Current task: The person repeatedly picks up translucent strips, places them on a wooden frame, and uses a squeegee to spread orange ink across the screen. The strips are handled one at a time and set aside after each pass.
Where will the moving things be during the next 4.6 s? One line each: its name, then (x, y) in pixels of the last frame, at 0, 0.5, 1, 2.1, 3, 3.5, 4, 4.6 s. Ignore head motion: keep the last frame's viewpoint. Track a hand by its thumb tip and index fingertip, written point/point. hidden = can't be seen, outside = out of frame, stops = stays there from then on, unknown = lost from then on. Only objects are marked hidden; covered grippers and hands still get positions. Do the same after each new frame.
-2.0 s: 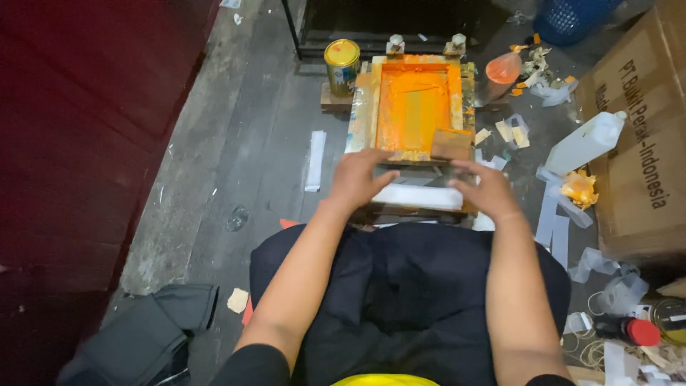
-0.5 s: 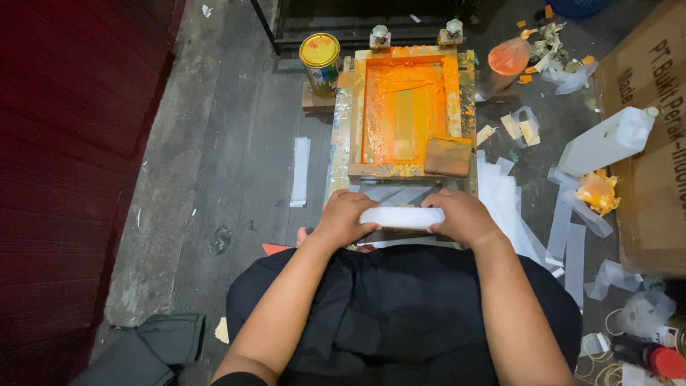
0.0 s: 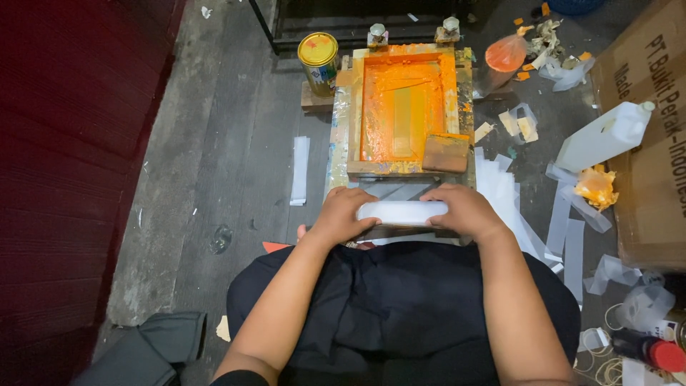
single translucent strip: hidden (405, 198) (404, 186) (402, 149) (434, 175) (423, 163) (402, 152) (396, 148)
left hand: (377, 222)/(378, 200) (372, 214)/(373, 190) (369, 204)/(365, 178) (347, 157)/(345, 152) (383, 178)/(378, 175) (367, 168)/(362, 169) (347, 157)/(344, 160) (339, 154)/(335, 153)
right hand: (429, 222)/(425, 203) (429, 212)/(425, 187) (442, 186)/(447, 158) (453, 137)/(444, 128) (385, 178)/(384, 168) (403, 166)/(406, 164) (420, 145)/(426, 145) (441, 143)/(442, 139)

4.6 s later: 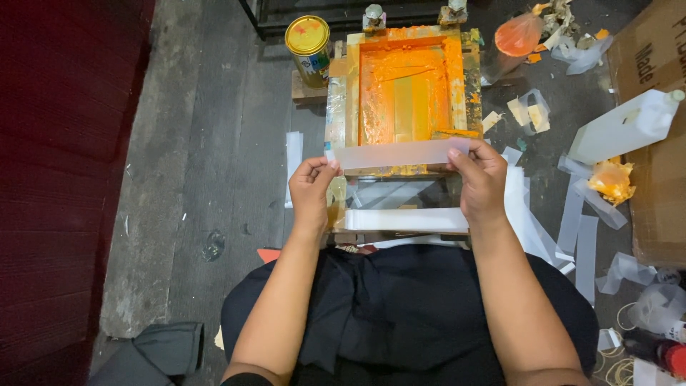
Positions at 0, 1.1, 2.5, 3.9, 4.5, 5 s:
single translucent strip: (399, 154) (394, 154) (333, 196) (398, 157) (397, 156) (396, 152)
left hand: (336, 162)/(331, 161) (333, 161)/(329, 159) (392, 189)/(386, 181) (339, 160)/(340, 166) (338, 159)/(332, 157) (336, 160)/(332, 157)
right hand: (450, 150)/(450, 144) (457, 149)/(458, 140) (390, 194)/(387, 180) (464, 153)/(464, 142) stops

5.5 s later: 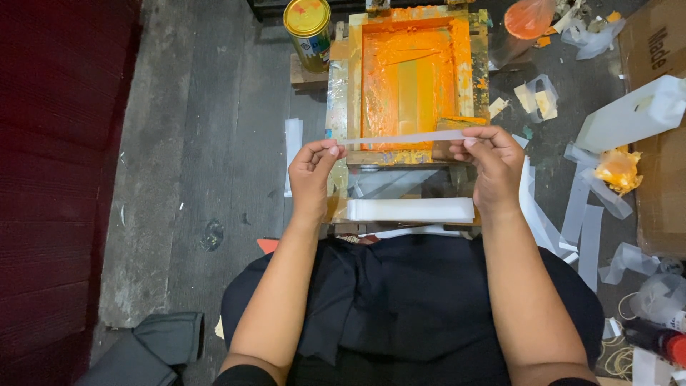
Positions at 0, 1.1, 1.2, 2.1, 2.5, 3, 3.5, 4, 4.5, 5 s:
single translucent strip: (402, 137) (406, 141) (407, 142) (440, 168) (450, 170) (439, 165) (421, 155) (407, 146) (407, 145) (403, 143)
left hand: (336, 148)/(333, 141) (340, 152)/(332, 147) (341, 151)/(332, 147) (375, 171)/(357, 173) (386, 182)/(369, 177) (374, 170)/(357, 171) (354, 159)/(339, 163) (340, 153)/(326, 156) (340, 153)/(326, 155) (344, 158)/(342, 141)
right hand: (468, 139)/(465, 132) (460, 140)/(480, 122) (460, 140)/(482, 119) (401, 177)/(401, 156) (396, 180)/(395, 165) (407, 167)/(410, 159) (430, 150)/(432, 144) (461, 138)/(461, 131) (470, 137)/(475, 123) (472, 136)/(474, 125)

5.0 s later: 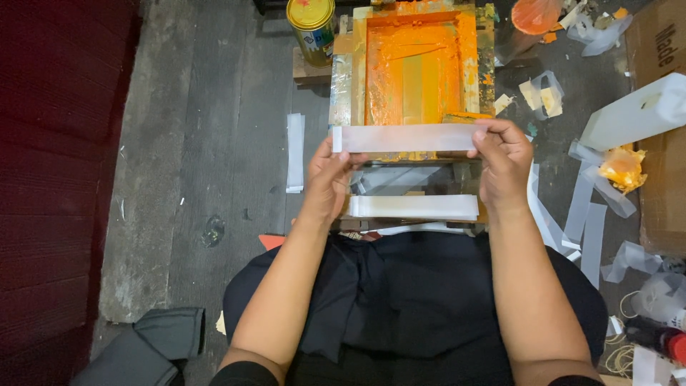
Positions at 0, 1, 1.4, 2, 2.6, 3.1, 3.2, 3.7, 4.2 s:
single translucent strip: (408, 138) (358, 172) (355, 168) (401, 151) (418, 146) (417, 142) (421, 142) (440, 148) (415, 151)
left hand: (348, 154)/(346, 137) (396, 178)/(391, 161) (388, 174)/(381, 166) (372, 159)/(372, 163) (364, 149)/(370, 160) (363, 155)/(362, 145) (368, 160)/(366, 147) (406, 200)/(407, 171) (415, 208)/(415, 186)
right hand: (478, 132)/(480, 121) (398, 182)/(397, 160) (419, 168)/(416, 148) (471, 147)/(470, 126) (488, 142)/(486, 123) (487, 139)/(488, 119) (487, 135)/(492, 115) (474, 132)/(498, 103) (428, 154)/(441, 122)

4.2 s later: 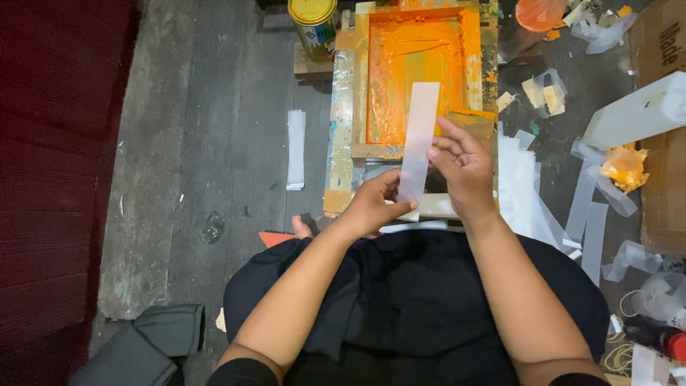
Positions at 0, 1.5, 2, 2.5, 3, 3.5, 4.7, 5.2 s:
single translucent strip: (418, 148) (416, 197) (407, 156) (415, 122) (418, 126) (418, 126) (417, 166) (417, 166)
wooden screen frame with orange ink: (417, 77) (422, 68) (424, 31) (426, 31) (426, 32) (425, 32) (417, 78) (417, 78)
left hand: (417, 205)/(417, 184) (389, 249)/(406, 221) (410, 183)/(409, 150) (425, 184)/(427, 150) (432, 197)/(424, 164) (432, 195)/(423, 165) (375, 161)/(350, 137) (372, 156)/(350, 132)
right hand: (431, 151)/(444, 119) (453, 145)/(465, 117) (466, 78)/(484, 43) (465, 77)/(485, 40) (470, 77)/(484, 42) (469, 77)/(484, 44) (444, 162)/(435, 111) (442, 166)/(446, 103)

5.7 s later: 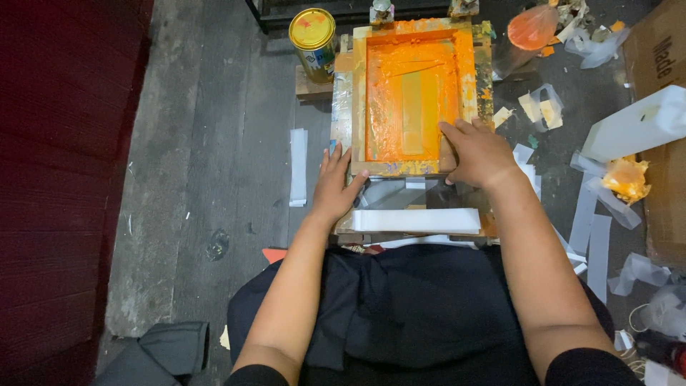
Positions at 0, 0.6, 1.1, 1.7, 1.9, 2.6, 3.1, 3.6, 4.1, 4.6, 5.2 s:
wooden squeegee: (458, 148) (456, 152) (454, 135) (438, 119) (432, 108) (425, 122) (421, 144) (421, 108) (420, 123) (415, 134) (420, 114)
right hand: (448, 184)/(442, 126) (451, 186)/(441, 131) (458, 152)/(443, 114) (439, 133)/(425, 109) (435, 122)/(417, 97) (419, 132)/(404, 110) (424, 154)/(424, 157) (421, 120)/(411, 102) (418, 139)/(406, 113) (422, 145)/(425, 150) (424, 126)/(411, 102)

